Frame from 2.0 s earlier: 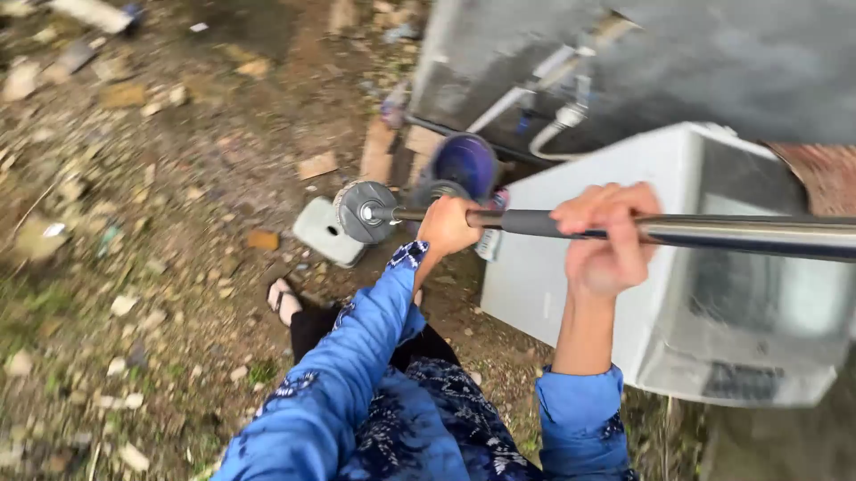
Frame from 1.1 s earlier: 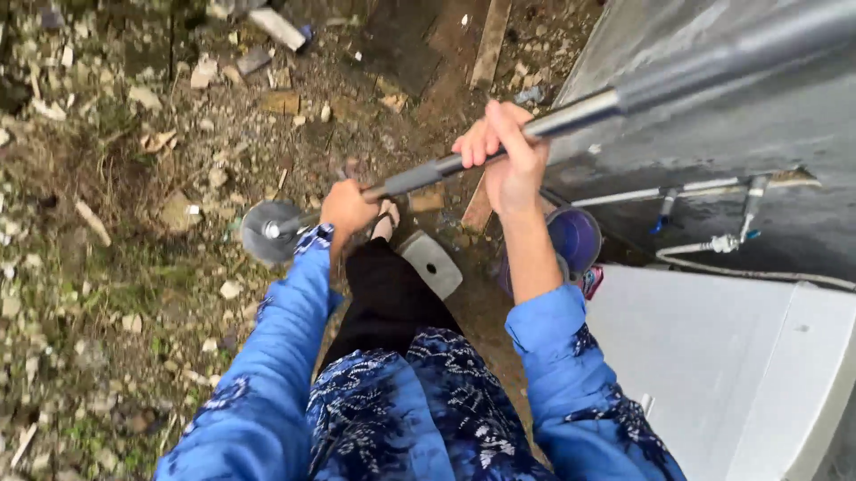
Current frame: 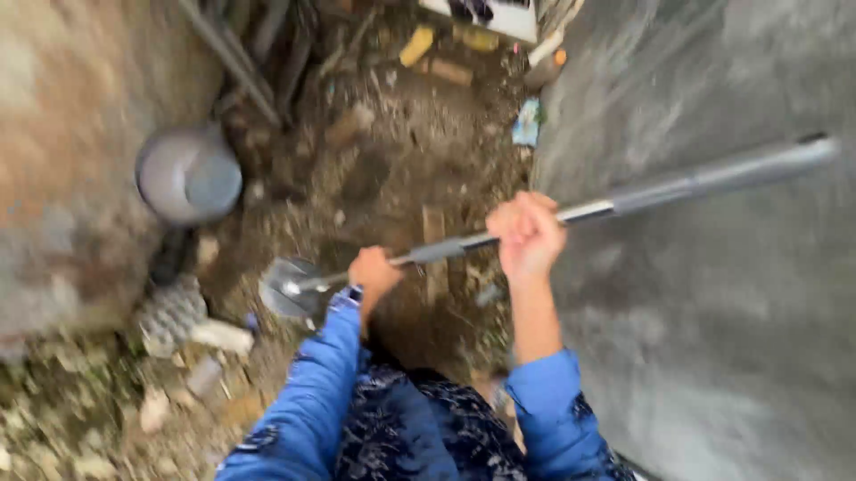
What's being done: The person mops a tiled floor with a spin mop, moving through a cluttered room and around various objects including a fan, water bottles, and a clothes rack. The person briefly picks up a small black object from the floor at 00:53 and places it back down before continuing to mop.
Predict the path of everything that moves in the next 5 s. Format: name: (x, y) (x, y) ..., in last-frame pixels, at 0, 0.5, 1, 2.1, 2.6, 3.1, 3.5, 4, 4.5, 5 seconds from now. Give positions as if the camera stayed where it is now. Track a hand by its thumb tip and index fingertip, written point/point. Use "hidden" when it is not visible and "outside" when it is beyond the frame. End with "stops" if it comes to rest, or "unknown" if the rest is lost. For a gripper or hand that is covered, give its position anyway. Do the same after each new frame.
spin mop with grey handle: (461, 246) (529, 60) outside outside outside outside outside outside outside outside
left hand: (394, 270)/(396, 265) (461, 106)/(466, 109) (487, 24)/(490, 23) outside outside outside outside outside outside outside
right hand: (523, 197)/(532, 234) outside/(599, 6) outside outside outside outside outside outside outside outside

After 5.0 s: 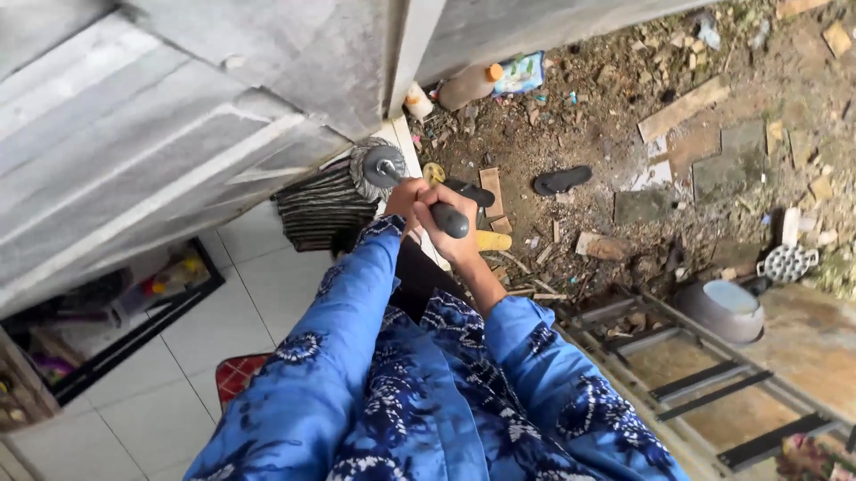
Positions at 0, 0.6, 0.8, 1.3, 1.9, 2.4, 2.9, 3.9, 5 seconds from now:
spin mop with grey handle: (415, 192) (396, 236) (394, 268) (389, 345) (334, 360) (258, 378) (194, 369) (211, 369) (311, 403)
dark striped cloth mat: (322, 208) (322, 208) (322, 208) (322, 208) (322, 208) (281, 291) (239, 293) (393, 218) (393, 218)
left hand: (430, 194)/(423, 200) (402, 243)/(402, 241) (394, 277)/(398, 274) (383, 349)/(388, 348) (348, 350)/(343, 351) (281, 360)/(279, 364) (225, 341)/(234, 333) (254, 340)/(256, 339) (341, 379)/(341, 370)
right hand: (414, 201)/(420, 211) (391, 257)/(385, 274) (386, 293)/(376, 311) (383, 369)/(368, 381) (300, 399)/(301, 415) (208, 419)/(223, 427) (147, 425)/(155, 432) (157, 424)/(165, 437) (271, 470)/outside

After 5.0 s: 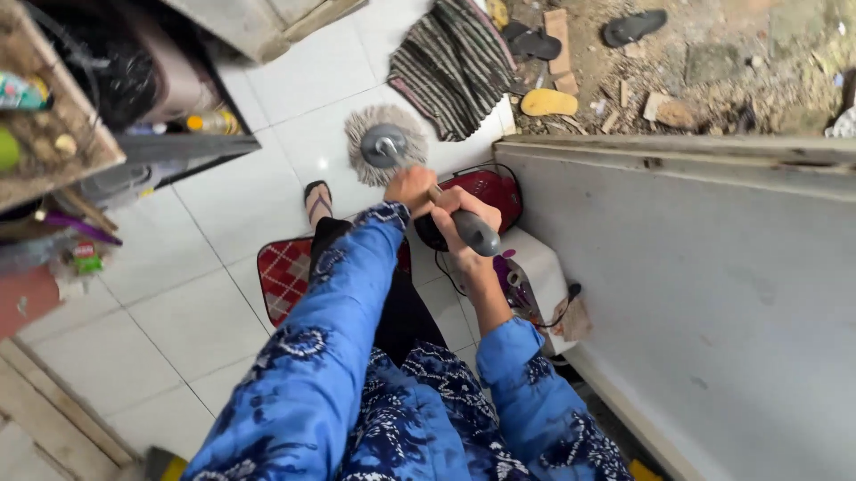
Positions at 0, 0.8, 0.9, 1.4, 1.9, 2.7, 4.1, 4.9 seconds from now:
spin mop with grey handle: (429, 190) (419, 210) (438, 221) (357, 224) (280, 251) (256, 268) (11, 374) (50, 363)
left hand: (435, 203)/(433, 194) (433, 212)/(435, 207) (455, 222)/(455, 222) (375, 221)/(378, 219) (320, 242)/(314, 240) (302, 252)/(304, 250) (117, 339)/(116, 326) (145, 312)/(149, 315)
right hand: (431, 202)/(439, 225) (417, 230)/(426, 250) (442, 239)/(450, 259) (337, 259)/(351, 271) (257, 287)/(269, 304) (182, 320)/(198, 328) outside outside

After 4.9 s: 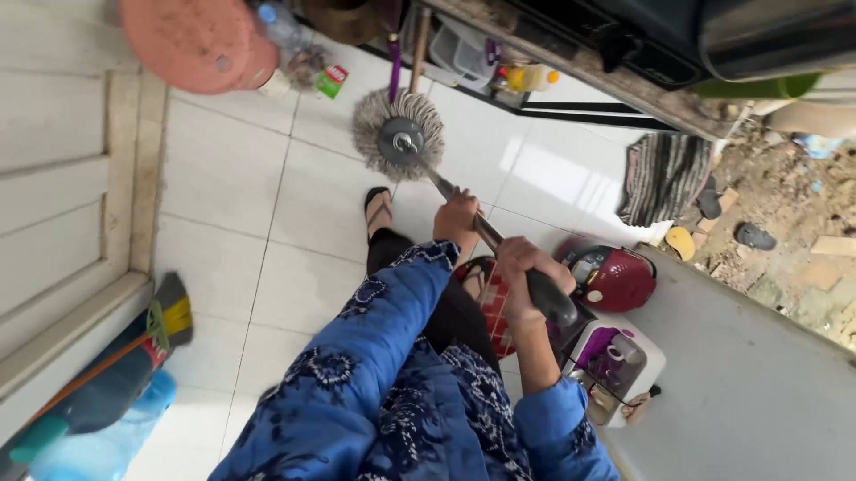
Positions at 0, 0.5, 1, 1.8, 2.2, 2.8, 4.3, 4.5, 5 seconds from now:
spin mop with grey handle: (471, 215) (563, 300) (614, 326) (507, 298) (418, 373) (272, 454) (287, 448) (275, 474) (258, 470)
left hand: (483, 210)/(476, 213) (544, 311)/(542, 307) (578, 333)/(581, 327) (479, 282)/(480, 281) (383, 347)/(395, 345) (268, 396)/(269, 396) (271, 402)/(289, 399) (266, 433)/(279, 429) (266, 430)/(267, 427)
right hand: (504, 251)/(504, 281) (616, 333)/(597, 356) (672, 359)/(654, 377) (556, 362)/(537, 370) (445, 447)/(425, 451) outside outside outside outside

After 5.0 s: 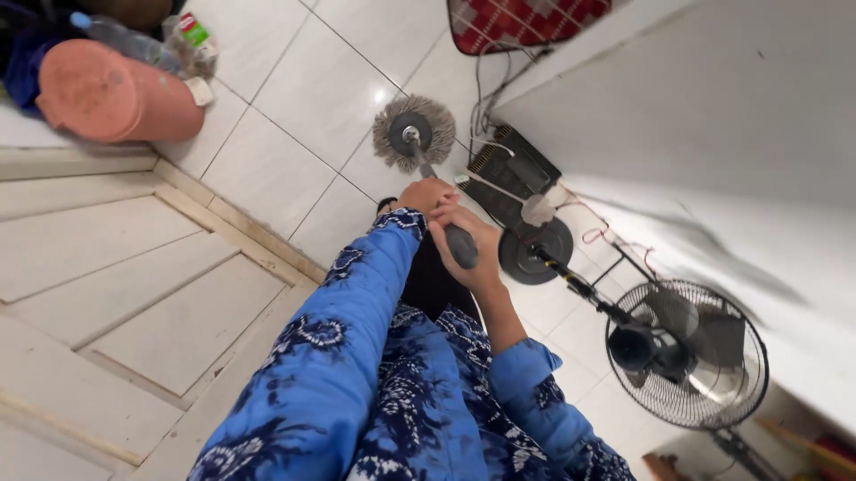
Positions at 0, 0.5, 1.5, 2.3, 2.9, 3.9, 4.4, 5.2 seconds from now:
spin mop with grey handle: (433, 187) (377, 182) (418, 190) (272, 222) (335, 315) (255, 171) (328, 207) (434, 252)
left hand: (447, 202)/(447, 202) (414, 199)/(410, 193) (446, 174)/(447, 175) (309, 196)/(301, 196) (344, 278)/(352, 276) (285, 129)/(290, 142) (362, 165)/(359, 167) (455, 208)/(459, 226)
right hand: (426, 222)/(430, 228) (378, 205)/(385, 217) (406, 210)/(424, 219) (277, 253)/(285, 258) (357, 360)/(367, 356) (266, 227)/(274, 227) (333, 260)/(347, 250) (454, 288)/(469, 299)

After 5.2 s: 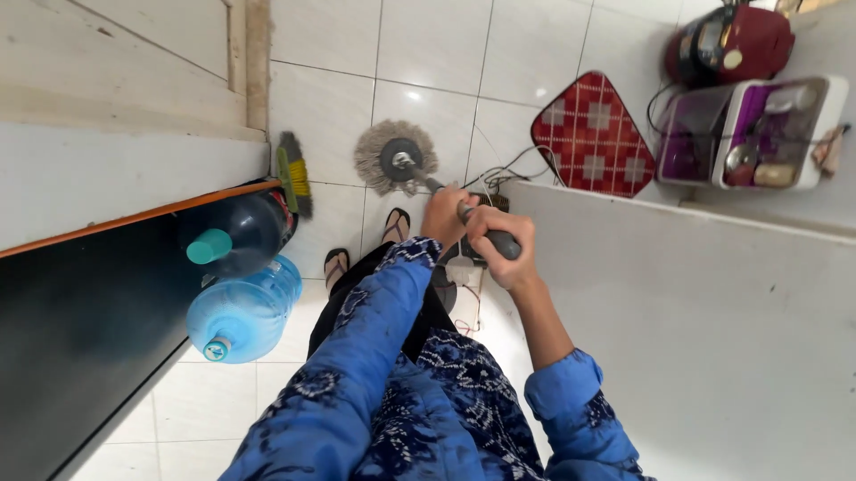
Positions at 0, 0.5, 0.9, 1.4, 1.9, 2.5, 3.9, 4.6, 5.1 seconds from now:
spin mop with grey handle: (451, 200) (414, 263) (361, 322) (418, 366) (389, 381) (371, 429) (340, 443) (364, 356) (372, 437)
left hand: (477, 197)/(461, 212) (443, 259)/(430, 266) (386, 307)/(367, 315) (440, 355)/(420, 360) (401, 369)/(397, 364) (384, 396)/(386, 394) (339, 419)/(341, 420) (372, 333)/(363, 332) (378, 414)/(382, 421)
right hand: (471, 232)/(472, 251) (417, 317)/(422, 329) (353, 378)/(356, 391) (417, 428)/(413, 442) (391, 461)/(391, 471) outside outside (363, 452)/(353, 465) outside

